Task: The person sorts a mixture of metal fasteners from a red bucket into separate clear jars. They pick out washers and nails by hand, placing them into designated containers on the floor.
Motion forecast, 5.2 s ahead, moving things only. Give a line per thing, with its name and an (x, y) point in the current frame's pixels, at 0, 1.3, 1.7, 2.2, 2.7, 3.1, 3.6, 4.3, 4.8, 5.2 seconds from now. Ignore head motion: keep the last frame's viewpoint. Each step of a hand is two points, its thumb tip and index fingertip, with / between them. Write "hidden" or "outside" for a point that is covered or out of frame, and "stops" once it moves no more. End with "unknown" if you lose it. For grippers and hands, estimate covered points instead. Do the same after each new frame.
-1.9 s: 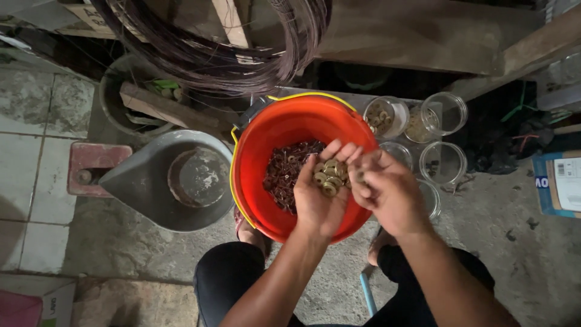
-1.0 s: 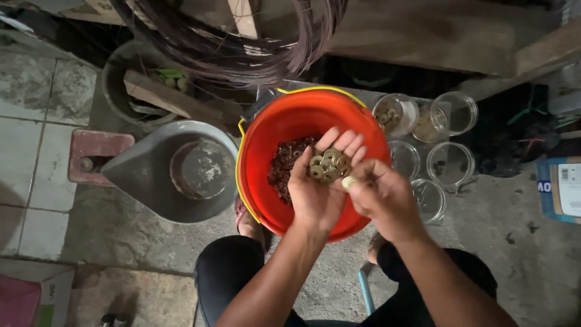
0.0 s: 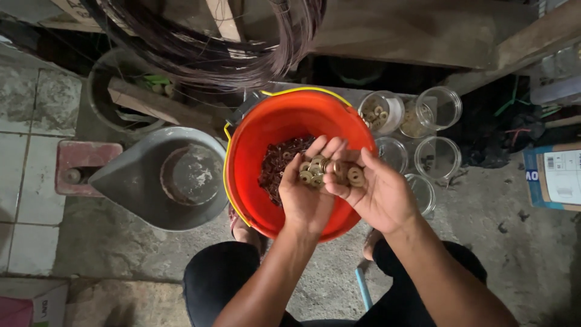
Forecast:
bunch of large brass washers: (351, 174) (420, 117) (397, 121) (372, 111) hidden hidden hidden hidden hidden hidden
left hand: (298, 155)/(324, 137) (291, 154)/(312, 136) (291, 155)/(310, 136) (292, 154)/(311, 136) (296, 154)/(320, 139) (300, 153)/(330, 137) (297, 155)/(327, 138) (296, 153)/(325, 137) (291, 151)/(319, 136) (294, 152)/(320, 136)
right hand: (364, 150)/(336, 153) (452, 97)/(417, 97) (431, 99)/(399, 99) (441, 93)/(401, 93) (463, 116)/(443, 111) (341, 181)/(340, 160) (333, 178)/(330, 167) (336, 185)/(331, 177) (373, 148)/(349, 144) (356, 169)/(351, 158)

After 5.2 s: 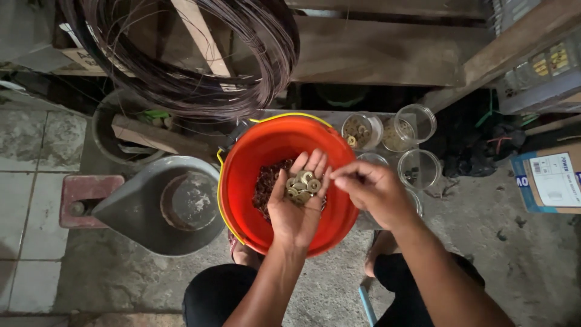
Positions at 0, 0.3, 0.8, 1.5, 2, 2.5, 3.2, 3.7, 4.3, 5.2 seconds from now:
right hand: (340, 182)/(335, 173) (323, 194)/(320, 180) (319, 195)/(318, 189) (335, 183)/(329, 180) (346, 179)/(324, 171) (340, 187)/(317, 161) (451, 163)/(437, 152) (432, 166)/(425, 157) (440, 145)/(422, 154) (449, 141)/(448, 118)

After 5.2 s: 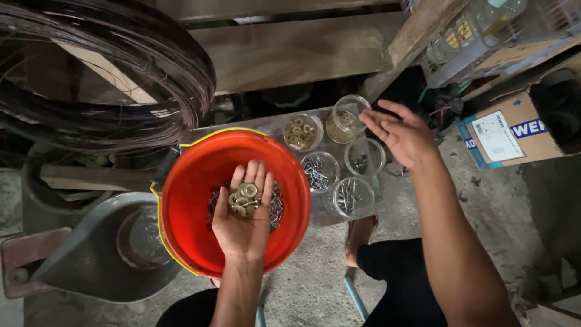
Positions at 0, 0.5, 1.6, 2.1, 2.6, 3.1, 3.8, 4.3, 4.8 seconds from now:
handful of brass washers and screws: (244, 201) (255, 205) (258, 208) (258, 208) (264, 207) (269, 206) (261, 207) (261, 209) (268, 210)
bunch of large brass washers: hidden hidden (269, 192) (288, 185) (293, 187) (294, 190) (290, 189) (295, 187) (300, 190)
left hand: (222, 188)/(239, 168) (235, 192)/(256, 172) (237, 192)/(261, 169) (239, 191)/(261, 165) (248, 193)/(267, 166) (251, 192)/(270, 167) (245, 192)/(258, 164) (252, 201)/(259, 165) (262, 204)/(268, 166)
right hand: (384, 124)/(380, 102) (374, 106)/(371, 96) (281, 189)/(274, 179) (286, 184)/(277, 173) (280, 197)/(276, 186) (275, 208)/(269, 185) (291, 179)/(284, 172) (291, 174)/(276, 171) (278, 202)/(273, 192)

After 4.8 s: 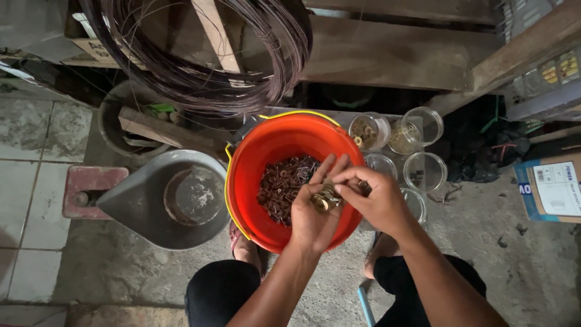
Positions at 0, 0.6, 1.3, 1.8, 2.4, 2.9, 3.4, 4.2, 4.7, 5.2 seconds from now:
handful of brass washers and screws: (325, 198) (326, 196) (316, 195) (318, 194) (313, 194) (316, 193) (321, 198) (325, 194) (321, 195) (319, 196)
bunch of large brass washers: (361, 186) (361, 185) (345, 199) (353, 192) (349, 199) (359, 194) (351, 201) (354, 171) (386, 141) (378, 137)
left hand: (322, 190)/(333, 156) (318, 187)/(336, 156) (302, 177)/(323, 151) (308, 175)/(328, 151) (304, 180)/(323, 149) (299, 173)/(325, 148) (302, 172)/(337, 156) (300, 169)/(327, 155) stops
right hand: (337, 192)/(333, 181) (337, 185)/(333, 178) (322, 212)/(315, 194) (325, 192)/(325, 185) (322, 205)/(321, 192) (354, 180)/(345, 182) (323, 203)/(319, 190) (379, 146)/(343, 144) (405, 133)/(383, 128) (412, 121)/(384, 125)

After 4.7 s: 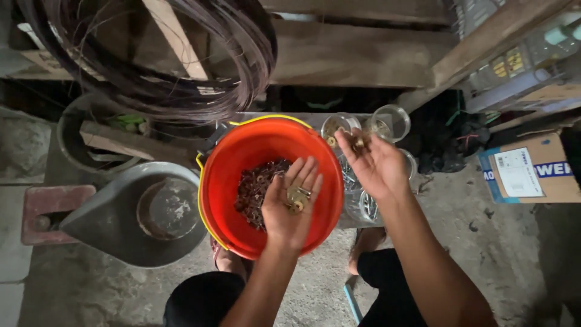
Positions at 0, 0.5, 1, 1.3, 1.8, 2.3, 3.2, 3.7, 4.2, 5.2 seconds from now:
bunch of large brass washers: (356, 141) (349, 137) (333, 132) hidden hidden hidden hidden hidden hidden hidden
bunch of small brass washers: hidden hidden hidden hidden hidden (310, 198) (326, 205) hidden hidden (331, 188)
right hand: (373, 132)/(352, 128) (379, 120)/(354, 125) (341, 158)/(336, 145) (301, 208)/(291, 186) (304, 205)/(296, 189) (302, 209)/(298, 191) (302, 215)/(298, 200) (314, 196)/(308, 190) (306, 213)/(294, 201) (315, 190)/(309, 184)

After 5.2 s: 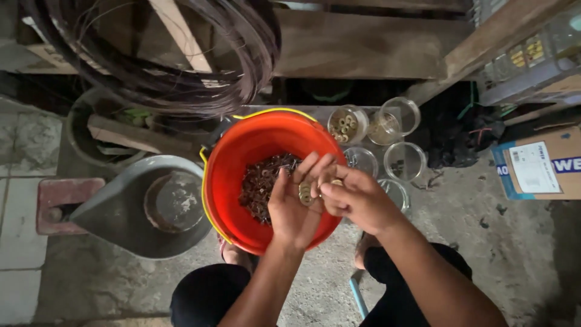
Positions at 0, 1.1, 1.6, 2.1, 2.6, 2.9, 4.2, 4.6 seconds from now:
bunch of small brass washers: (336, 184) hidden hidden (419, 123) (395, 124) hidden hidden hidden
left hand: (281, 170)/(315, 152) (281, 176)/(302, 152) (282, 176)/(302, 151) (281, 177)/(302, 152) (279, 183)/(301, 153) (280, 182)/(302, 150) (281, 180)/(306, 150) (284, 176)/(310, 152)
right hand: (320, 186)/(314, 180) (417, 159)/(415, 151) (435, 136)/(421, 135) (427, 126)/(423, 107) (421, 122)/(420, 102) (425, 114)/(428, 91) (304, 189)/(296, 174) (300, 202)/(292, 180)

